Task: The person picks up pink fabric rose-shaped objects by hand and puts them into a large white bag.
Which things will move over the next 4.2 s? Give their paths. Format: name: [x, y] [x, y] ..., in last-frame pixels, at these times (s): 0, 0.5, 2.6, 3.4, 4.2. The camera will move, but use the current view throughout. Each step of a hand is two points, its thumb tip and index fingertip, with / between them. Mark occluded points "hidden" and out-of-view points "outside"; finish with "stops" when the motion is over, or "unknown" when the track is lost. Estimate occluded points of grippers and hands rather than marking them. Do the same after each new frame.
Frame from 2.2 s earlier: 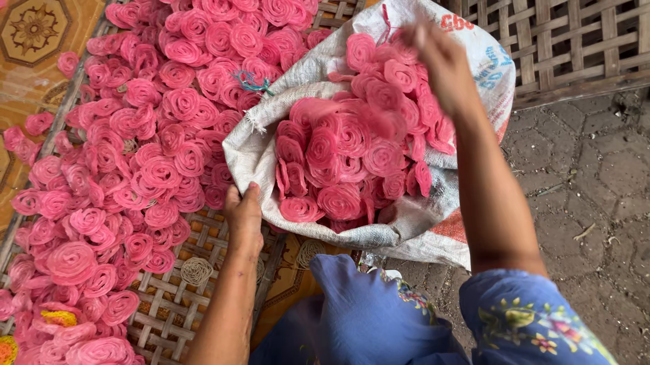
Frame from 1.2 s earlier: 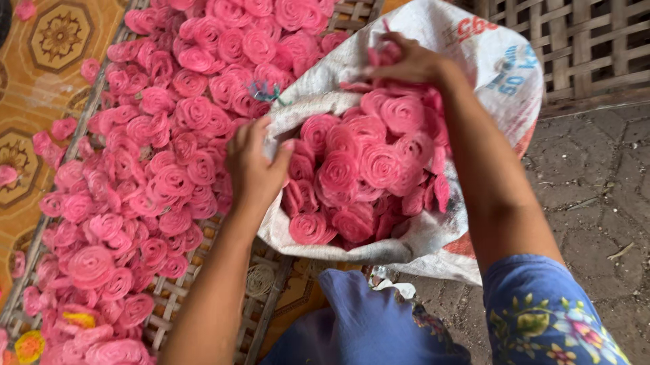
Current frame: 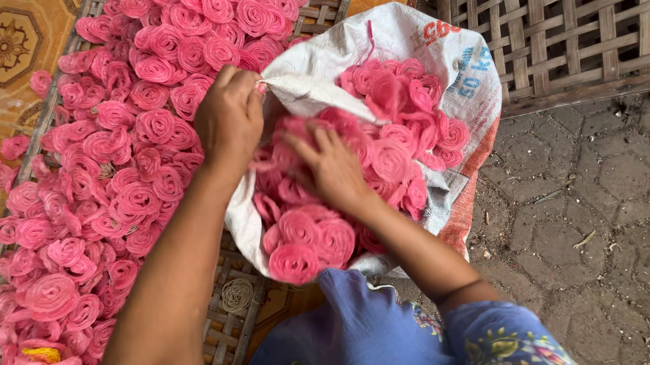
large white woven sack: [361, 147] [361, 156] [327, 197] [341, 178] [323, 178]
handful of pink roses: hidden [436, 141] [437, 181] [407, 173] hidden
handful of pink roses: hidden hidden [419, 147] [419, 147] [411, 135]
left hand: [257, 91]/[254, 86] [259, 124]/[258, 111] [261, 261]/[259, 248] [380, 294]/[393, 279] [330, 275]/[326, 272]
right hand: [290, 178]/[279, 135] [400, 76]/[419, 55] [437, 199]/[446, 166] [415, 197]/[415, 182] [422, 131]/[433, 124]

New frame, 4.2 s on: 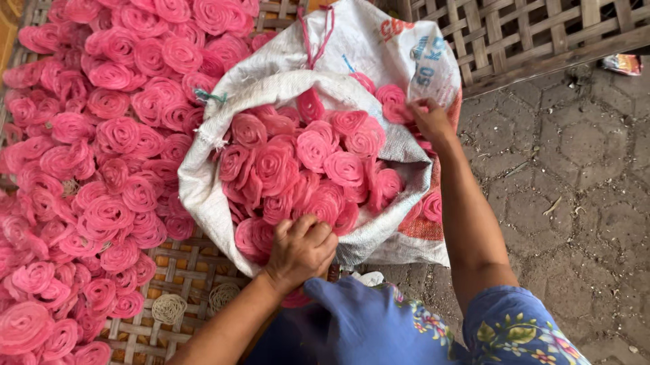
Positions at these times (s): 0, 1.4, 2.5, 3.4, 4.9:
large white woven sack: [320, 147] [327, 139] [325, 139] [328, 137] [325, 133]
handful of pink roses: hidden [444, 129] [444, 129] [444, 129] [419, 142]
left hand: [335, 241]/[331, 238] [318, 240]/[314, 239] [318, 239]/[315, 239] [320, 237]/[319, 234] [315, 237]/[312, 237]
right hand: [409, 101]/[418, 94] [393, 79]/[397, 74] [435, 123]/[427, 82] [426, 103]/[414, 79] [405, 133]/[406, 131]

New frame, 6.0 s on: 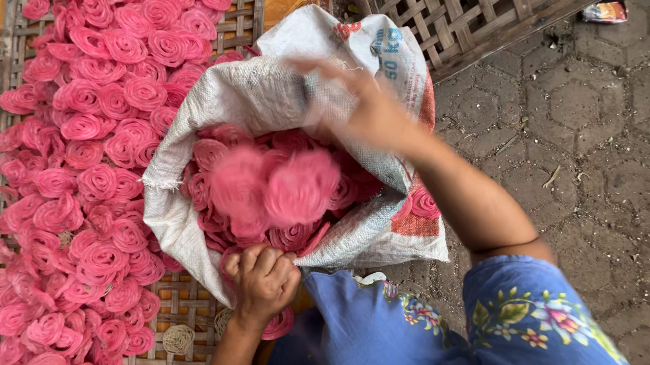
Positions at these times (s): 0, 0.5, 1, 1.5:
handful of pink roses: [279, 188] [272, 208] hidden hidden
pink spiral rose: hidden [369, 100] [289, 168] hidden
pink spiral rose: [426, 203] [426, 203] [426, 203] [408, 204]
left hand: [293, 261]/[290, 261] [282, 258]/[279, 258] [294, 231]/[290, 232] [294, 216]/[292, 216]
right hand: [322, 92]/[317, 59] [374, 104]/[367, 100] [411, 145]/[423, 127] [404, 210]/[420, 187]

